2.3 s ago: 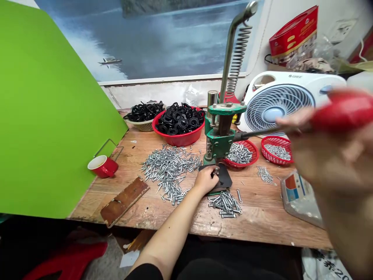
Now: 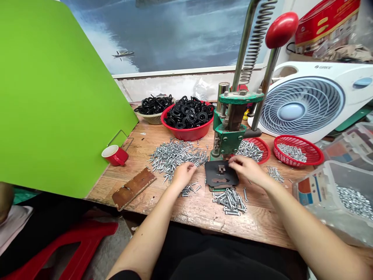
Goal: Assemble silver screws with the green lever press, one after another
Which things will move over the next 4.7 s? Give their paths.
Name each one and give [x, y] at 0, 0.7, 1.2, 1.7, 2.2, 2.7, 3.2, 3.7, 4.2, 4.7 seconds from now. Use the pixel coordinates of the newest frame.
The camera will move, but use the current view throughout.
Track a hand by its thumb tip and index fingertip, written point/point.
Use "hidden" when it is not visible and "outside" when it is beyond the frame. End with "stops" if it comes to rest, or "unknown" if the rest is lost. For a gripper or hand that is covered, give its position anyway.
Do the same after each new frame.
steel press lever with red knob: [269, 72] [269, 72] [269, 72] [269, 72] [269, 72] [268, 113] [268, 146] [267, 174] [249, 161] [254, 168]
silver screw: [193, 166] [212, 169] [216, 167] [221, 166] hidden hidden hidden [220, 168] stops
left hand: [196, 168]/[195, 167] [212, 167]/[214, 168] [216, 166]/[216, 165] [221, 164]/[223, 161] [224, 167]/[222, 164] [224, 167]/[223, 164] [224, 167]/[222, 164] [223, 172]/[224, 164] stops
right hand: [231, 162]/[229, 162] [220, 174]/[223, 170] [222, 173]/[219, 163] [223, 171]/[221, 161] [255, 151]/[253, 146] unknown

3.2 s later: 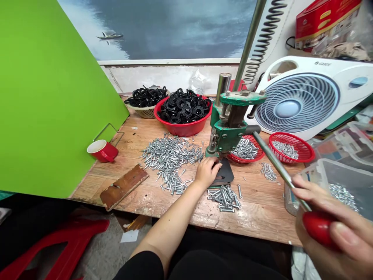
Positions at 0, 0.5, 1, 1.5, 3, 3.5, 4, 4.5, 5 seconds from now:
steel press lever with red knob: [268, 144] [265, 172] [246, 159] [252, 166] [273, 64] stops
silver screw: hidden [216, 166] [215, 167] [216, 164] [225, 177] hidden hidden hidden hidden
left hand: [221, 165]/[219, 161] [220, 169]/[221, 161] [219, 169]/[221, 161] [218, 170]/[220, 159] [217, 172]/[221, 162] [185, 173]/[184, 172] [208, 164]/[208, 163] [213, 164]/[213, 163] [213, 164]/[213, 164]

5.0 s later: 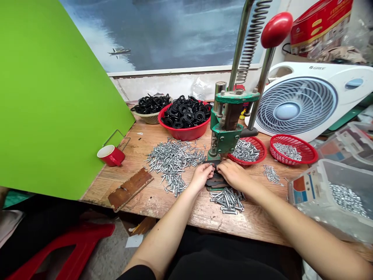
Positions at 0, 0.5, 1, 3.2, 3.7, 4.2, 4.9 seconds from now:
steel press lever with red knob: [265, 72] [265, 72] [265, 72] [269, 175] [265, 173] [245, 155] [265, 72]
silver screw: [213, 169] [214, 167] [220, 166] hidden [218, 168] stops
left hand: [214, 166]/[214, 166] [213, 165]/[215, 163] [219, 163]/[220, 160] [221, 166]/[222, 163] [223, 171]/[221, 160] [223, 172]/[220, 159] [218, 174]/[220, 163]
right hand: [220, 172]/[217, 171] [221, 172]/[217, 164] [220, 170]/[219, 163] [288, 221]/[277, 198] [255, 182]/[254, 178] [236, 162]/[236, 162] [292, 90]/[278, 82]

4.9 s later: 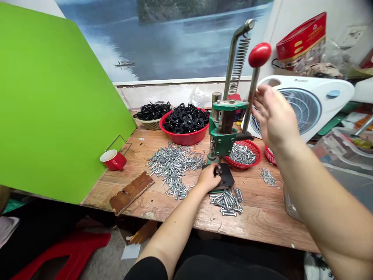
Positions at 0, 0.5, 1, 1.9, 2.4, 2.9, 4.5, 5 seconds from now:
silver screw: hidden hidden hidden [198, 176] [207, 175] [211, 171] hidden hidden
left hand: [217, 177]/[219, 166] [218, 176]/[220, 169] [211, 175]/[214, 166] [198, 180]/[198, 178] [207, 174]/[209, 173] [211, 169]/[212, 168] [219, 169]/[221, 166] [219, 170]/[221, 167]
right hand: [274, 101]/[264, 94] [221, 167]/[219, 168] [237, 167]/[236, 168] [227, 163]/[223, 163] [220, 173]/[215, 171] [220, 174]/[216, 166] unknown

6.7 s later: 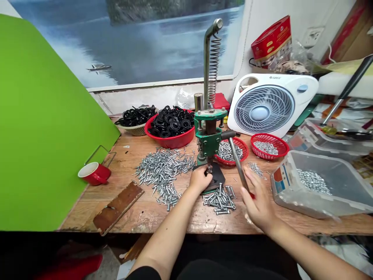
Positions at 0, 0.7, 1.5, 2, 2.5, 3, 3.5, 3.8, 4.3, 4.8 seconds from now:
steel press lever with red knob: [240, 169] [255, 114] [250, 150] [248, 167] [244, 168] [242, 167] [236, 165] [236, 165] [234, 164] [236, 166]
right hand: [243, 188]/[242, 172] [295, 64]/[264, 68] unknown

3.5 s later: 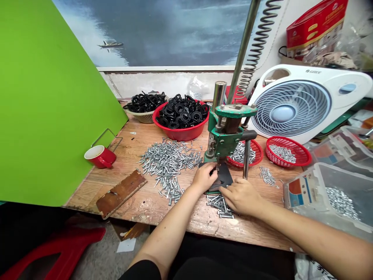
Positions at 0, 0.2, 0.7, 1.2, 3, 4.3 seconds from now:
steel press lever with red knob: [246, 167] [245, 166] [243, 166] [246, 168] hidden [354, 139]

